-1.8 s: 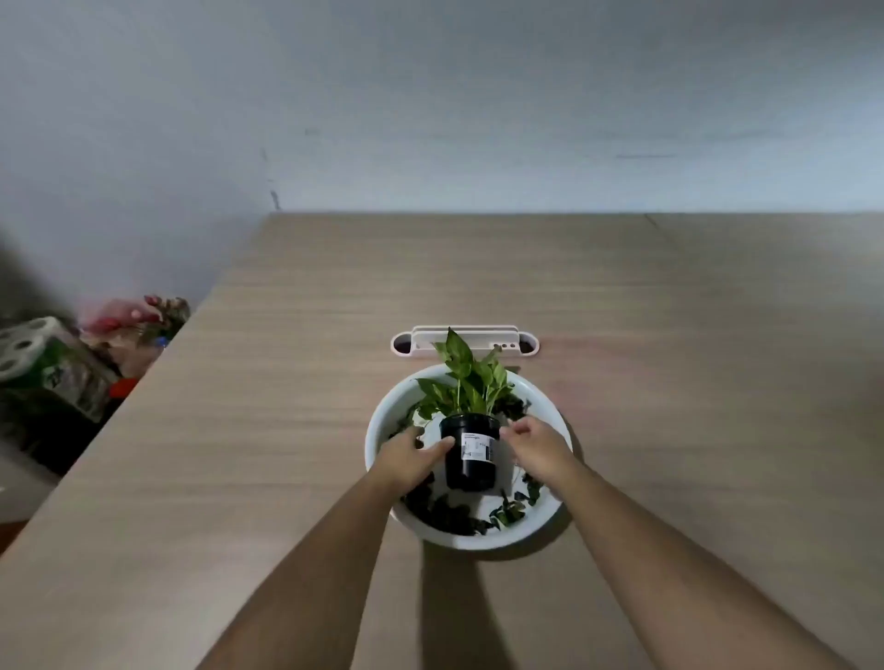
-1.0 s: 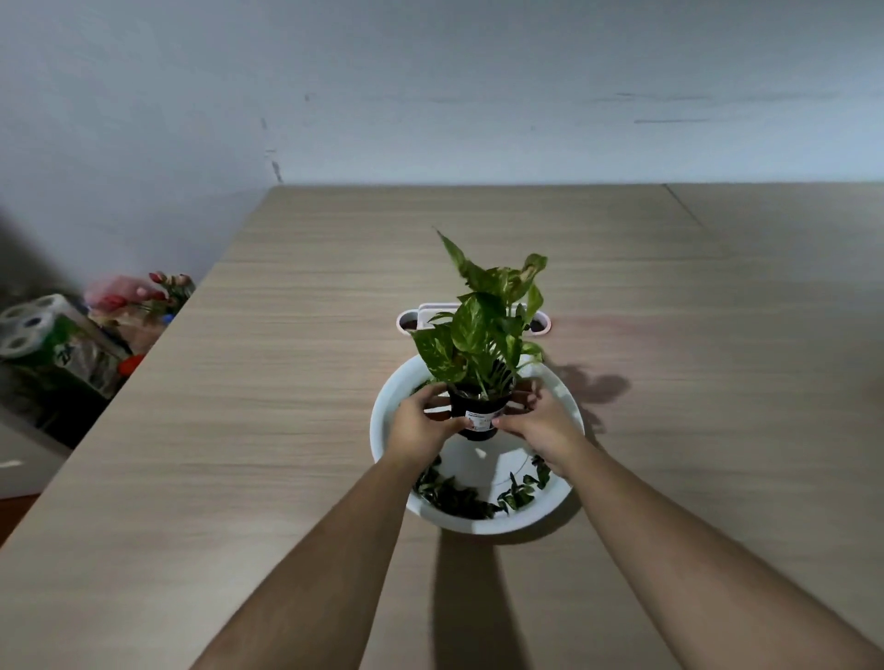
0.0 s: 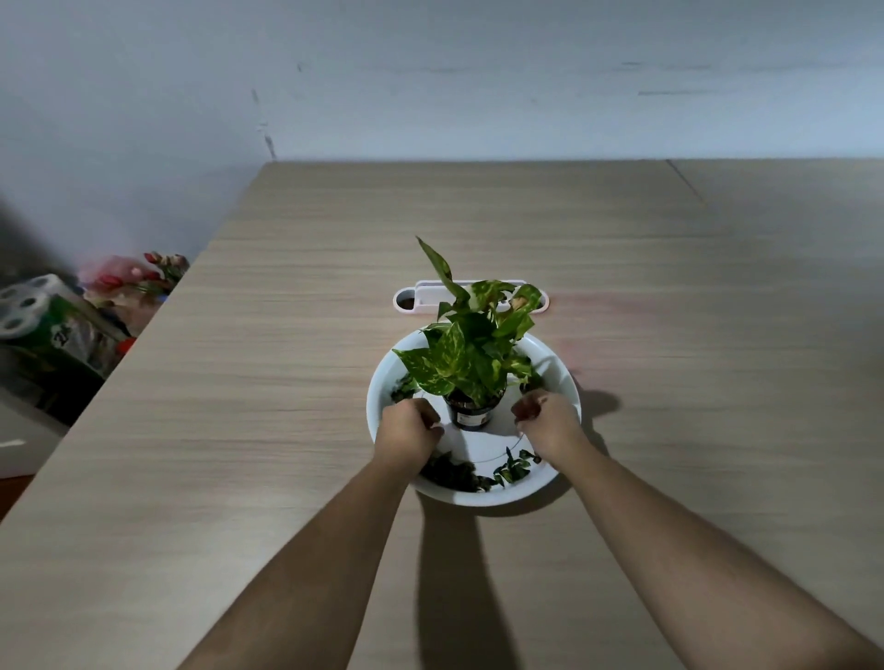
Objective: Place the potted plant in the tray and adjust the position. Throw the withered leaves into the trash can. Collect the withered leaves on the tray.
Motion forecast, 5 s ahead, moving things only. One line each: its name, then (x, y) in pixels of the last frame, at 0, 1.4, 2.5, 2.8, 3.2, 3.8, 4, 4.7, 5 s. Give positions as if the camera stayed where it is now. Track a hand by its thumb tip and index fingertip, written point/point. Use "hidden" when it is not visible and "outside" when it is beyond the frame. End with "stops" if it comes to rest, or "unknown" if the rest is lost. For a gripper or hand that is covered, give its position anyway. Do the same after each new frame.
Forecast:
clump of withered leaves: (452, 474) (508, 468) outside outside hidden hidden hidden hidden hidden
clump of withered leaves: (514, 467) (567, 459) outside hidden hidden hidden hidden hidden hidden
withered leaf scraps: hidden hidden hidden hidden hidden (522, 470) (522, 470) (494, 480) (482, 485)
left hand: (438, 424)/(438, 419) (501, 465)/(510, 464) outside outside outside (464, 518)/(463, 503) (442, 486)/(441, 455) (467, 480)/(461, 458) (443, 472)/(451, 470)
right hand: (522, 423)/(512, 413) (578, 464)/(563, 457) outside outside outside (599, 525)/(584, 521) (538, 476)/(528, 468) (474, 474)/(499, 449) (482, 487)/(489, 466)

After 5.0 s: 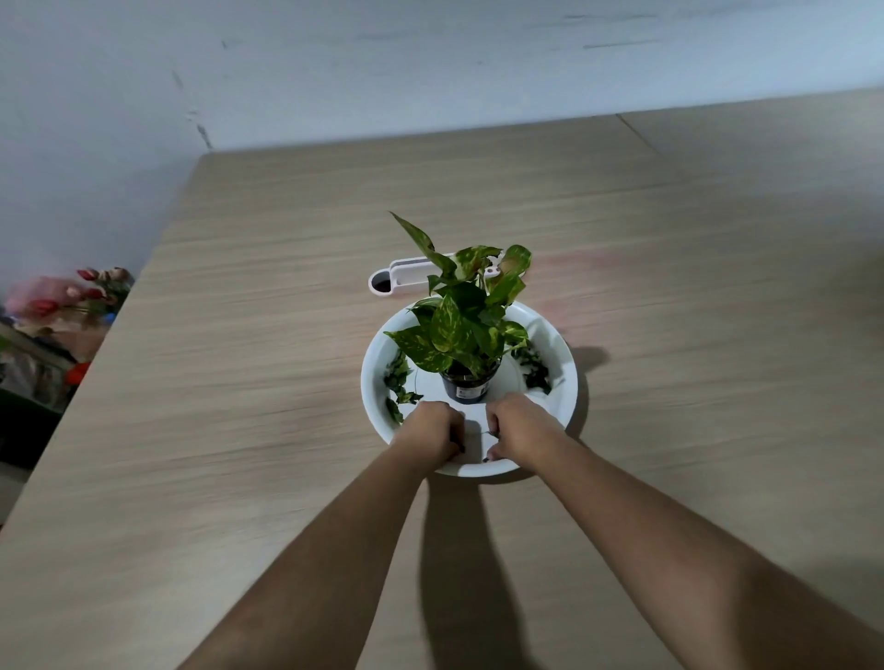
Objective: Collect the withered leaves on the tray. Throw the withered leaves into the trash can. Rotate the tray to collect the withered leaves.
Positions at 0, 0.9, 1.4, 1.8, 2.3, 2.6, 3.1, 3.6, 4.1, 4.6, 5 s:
withered leaf scraps: (456, 442) (486, 420) outside outside hidden hidden hidden hidden hidden hidden hidden
withered leaf scraps: (490, 455) (552, 410) outside outside hidden hidden hidden hidden hidden hidden hidden
left hand: (450, 449)/(457, 445) (481, 429)/(491, 429) outside outside outside outside outside (518, 469)/(515, 450) (409, 453)/(421, 440) (408, 436)/(415, 422) (464, 465)/(468, 448)
right hand: (491, 457)/(495, 435) (560, 416)/(554, 411) outside outside outside outside outside (650, 457)/(633, 449) (522, 472)/(507, 464) (515, 470)/(492, 445) (571, 417)/(550, 407)

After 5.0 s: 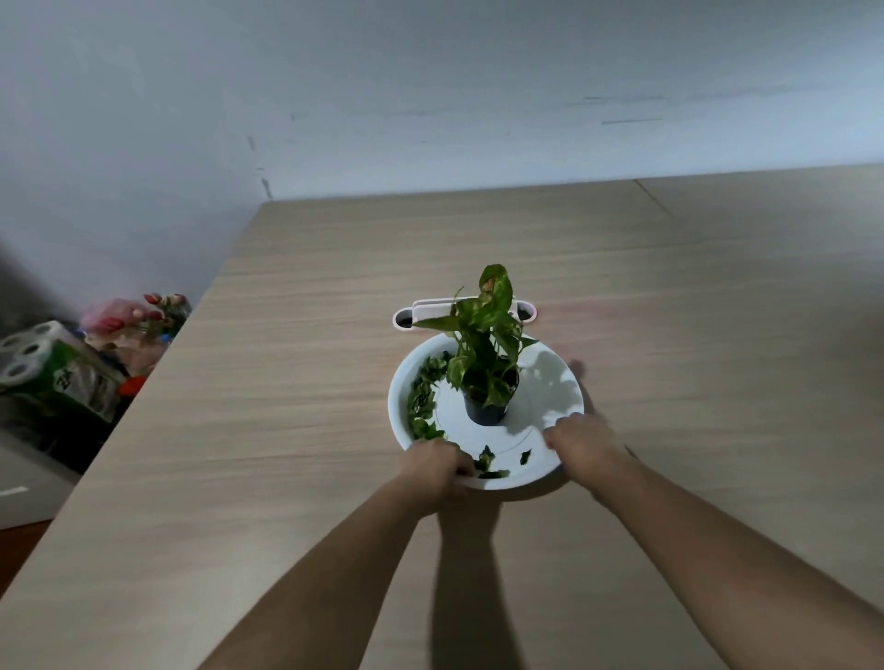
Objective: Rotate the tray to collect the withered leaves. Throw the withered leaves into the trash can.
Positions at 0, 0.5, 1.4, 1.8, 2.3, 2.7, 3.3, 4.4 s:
clump of withered leaves: (422, 422) (422, 422) (422, 422) (484, 461) (471, 433) (511, 450) outside outside
withered leaf scraps: (488, 463) (488, 463) (488, 463) (515, 440) (518, 415) (590, 457) outside hidden
left hand: (462, 486)/(468, 471) (451, 475)/(451, 462) (481, 465)/(466, 441) (486, 465)/(475, 457) (455, 440)/(460, 437) (491, 453)/(500, 453) outside outside
right hand: (564, 449)/(547, 439) (559, 468)/(539, 464) (520, 448)/(510, 434) (524, 460)/(514, 458) (535, 423)/(529, 427) (584, 446)/(577, 444) outside outside

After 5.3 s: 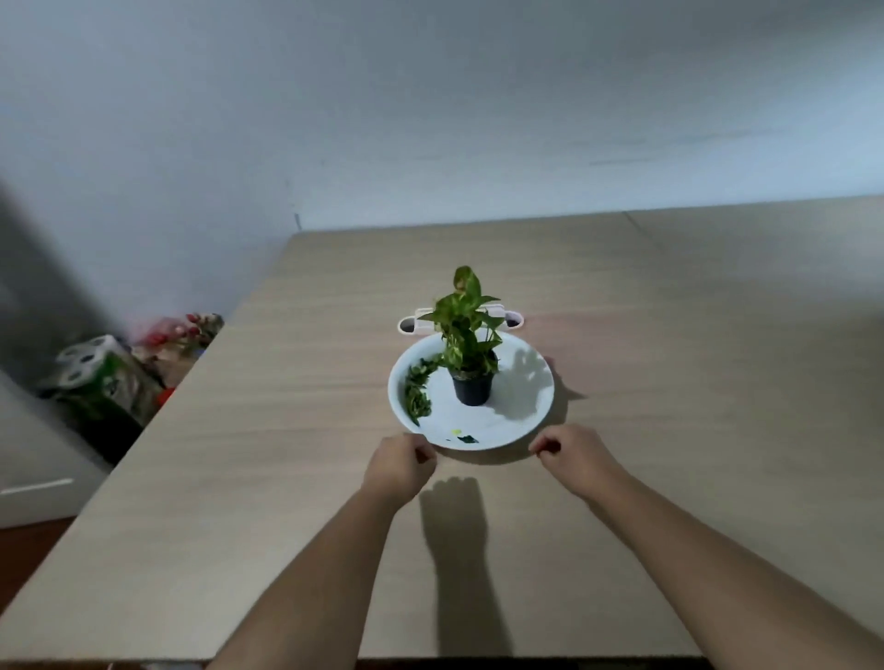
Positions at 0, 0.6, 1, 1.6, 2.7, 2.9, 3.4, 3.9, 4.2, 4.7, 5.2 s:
withered leaf scraps: hidden hidden hidden (451, 435) (582, 456) (774, 590) outside outside hidden hidden hidden
withered leaf scraps: (464, 438) (464, 438) (464, 438) (490, 426) (632, 455) (872, 620) outside outside hidden hidden hidden
left hand: (427, 462)/(432, 467) (422, 438)/(427, 432) (455, 441)/(451, 433) (451, 445)/(450, 437) (577, 461)/(576, 458) (766, 596)/(767, 590) outside outside outside outside (483, 458)/(487, 454)
right hand: (546, 453)/(530, 453) (505, 450)/(488, 444) (521, 410)/(509, 412) (500, 439)/(496, 437) (640, 466)/(636, 461) (844, 619)/(854, 618) outside outside outside outside (587, 464)/(577, 466)

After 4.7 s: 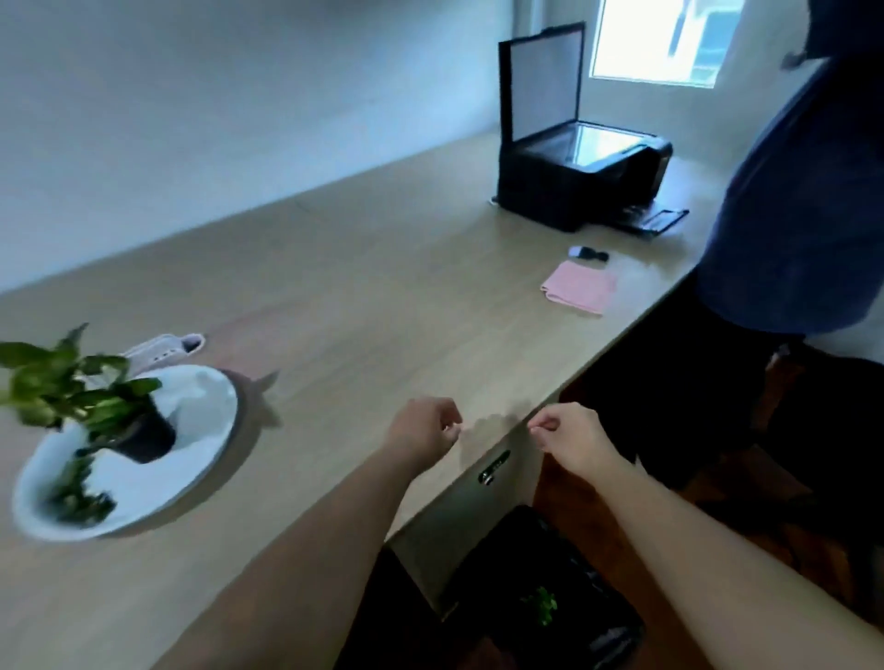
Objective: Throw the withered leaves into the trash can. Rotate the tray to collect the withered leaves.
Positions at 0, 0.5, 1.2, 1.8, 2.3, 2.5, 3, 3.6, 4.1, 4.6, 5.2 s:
green plant in black pot: (104, 407) (104, 407) (117, 404) (122, 399) (117, 405) stops
clump of withered leaves: (77, 492) (77, 492) (77, 492) (77, 492) (77, 492) (157, 505) (160, 505) (166, 461) (449, 437) (534, 561) (543, 595)
withered leaf scraps: hidden hidden hidden hidden (157, 468) (154, 476) (169, 473) (169, 431) (475, 437) (594, 575) hidden
left hand: (457, 425)/(458, 423) (122, 515)/(131, 507) (88, 539)/(97, 524) (67, 537)/(87, 523) (113, 505)/(106, 505) (121, 503)/(106, 494) (104, 507)/(117, 501) (103, 473)/(110, 471) (426, 442)/(429, 440) (533, 538)/(533, 540) (539, 545)/(544, 534)
right hand: (534, 434)/(527, 439) (231, 453)/(225, 460) (197, 474)/(173, 489) (171, 488)/(155, 493) (175, 451)/(156, 462) (147, 485)/(157, 468) (183, 456)/(176, 468) (189, 423)/(172, 435) (490, 438)/(475, 447) (609, 580)/(594, 575) (594, 574)/(591, 572)

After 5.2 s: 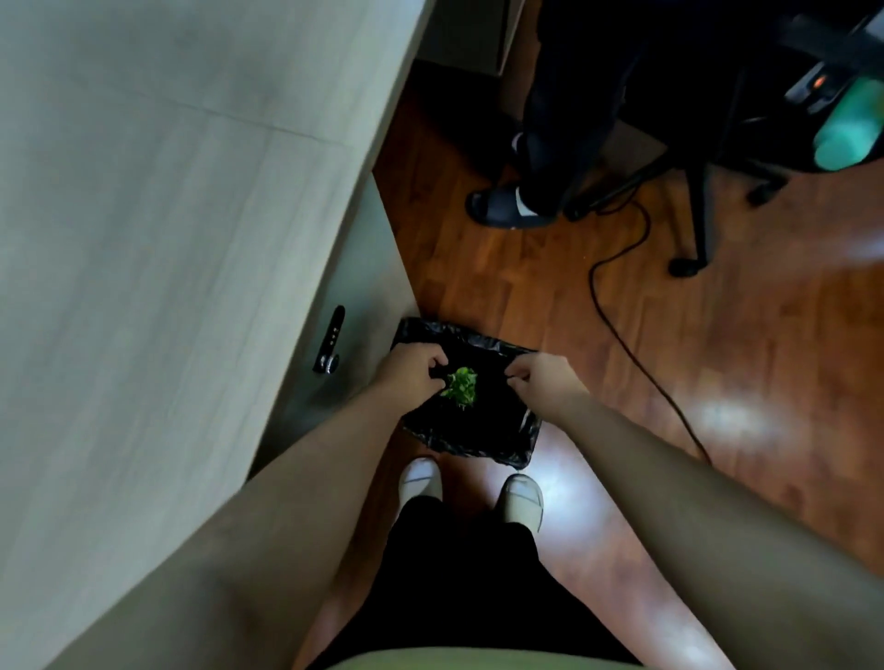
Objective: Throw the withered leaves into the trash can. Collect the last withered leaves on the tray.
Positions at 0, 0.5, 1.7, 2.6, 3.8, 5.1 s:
withered leaf scraps: hidden hidden outside outside (324, 415) hidden
withered leaf scraps: outside outside outside outside (427, 347) hidden
left hand: (444, 380)/(445, 362) (359, 315)/(362, 299) outside outside (336, 378)/(351, 370) (305, 340)/(314, 319)
right hand: (512, 377)/(508, 373) (466, 264)/(457, 282) outside outside (421, 344)/(409, 375) (417, 300)/(409, 295)

